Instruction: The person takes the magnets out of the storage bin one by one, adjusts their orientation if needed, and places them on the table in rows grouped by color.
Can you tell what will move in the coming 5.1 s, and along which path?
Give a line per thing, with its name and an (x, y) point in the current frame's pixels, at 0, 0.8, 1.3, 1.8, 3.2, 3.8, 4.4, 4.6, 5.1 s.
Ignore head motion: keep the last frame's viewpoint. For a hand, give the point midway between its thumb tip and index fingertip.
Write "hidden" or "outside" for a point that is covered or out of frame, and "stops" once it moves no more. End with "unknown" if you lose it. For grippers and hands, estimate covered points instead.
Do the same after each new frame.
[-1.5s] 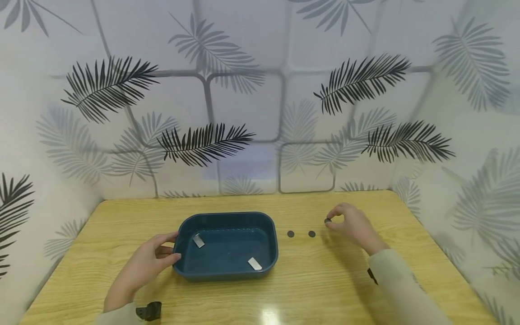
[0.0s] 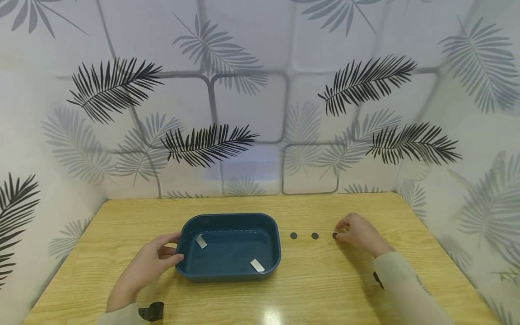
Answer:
rectangular silver magnet: (258, 265) (258, 265) (258, 265) (258, 265) (257, 265) (242, 258) (239, 256) stops
right hand: (331, 229) (322, 221) (304, 215) (278, 221) (256, 248) (248, 244) (243, 253) stops

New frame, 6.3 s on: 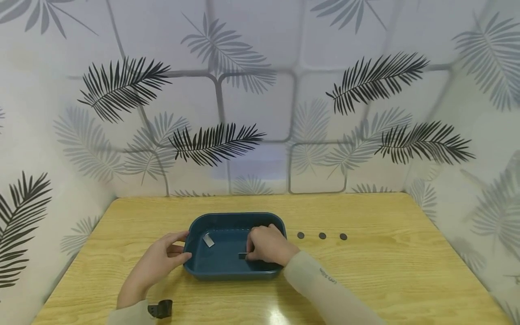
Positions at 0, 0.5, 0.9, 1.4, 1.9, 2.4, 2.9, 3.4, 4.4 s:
rectangular silver magnet: (244, 255) (244, 251) (246, 239) (253, 232) (263, 228) (290, 225) (304, 228) (310, 242) (309, 256)
right hand: (250, 249) (250, 245) (251, 234) (258, 228) (268, 223) (293, 221) (307, 223) (309, 237) (309, 248)

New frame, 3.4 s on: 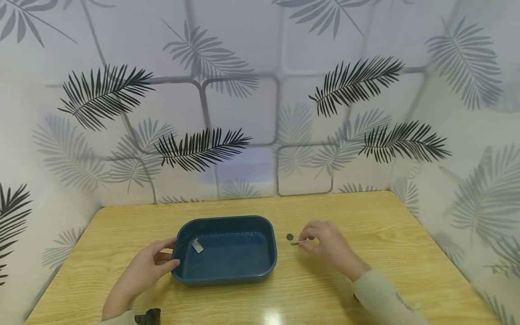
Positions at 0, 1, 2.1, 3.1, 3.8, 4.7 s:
rectangular silver magnet: (297, 243) (297, 256) stops
right hand: (297, 238) (298, 249) (297, 248) (282, 226) (246, 228) (212, 241)

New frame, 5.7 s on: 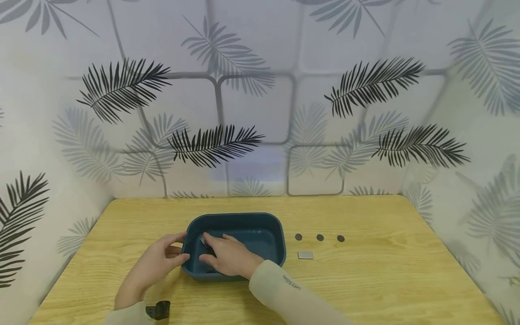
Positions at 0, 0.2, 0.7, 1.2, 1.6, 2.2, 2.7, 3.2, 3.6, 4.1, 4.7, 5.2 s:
rectangular silver magnet: (205, 240) (206, 240) (220, 242) (226, 243) (226, 244) (226, 245) (225, 251) (226, 254) (225, 250) (233, 236) (261, 226) (280, 225)
right hand: (207, 239) (208, 238) (219, 239) (226, 241) (228, 243) (230, 244) (233, 246) (235, 251) (233, 246) (239, 234) (264, 224) (284, 223)

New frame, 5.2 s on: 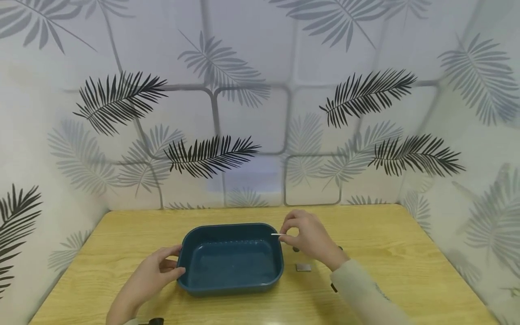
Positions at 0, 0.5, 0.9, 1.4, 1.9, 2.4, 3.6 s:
rectangular silver magnet: (277, 235) (304, 239) (321, 244) (336, 259) (339, 268) stops
right hand: (281, 233) (306, 235) (321, 239) (333, 252) (336, 261) (337, 262) (339, 255)

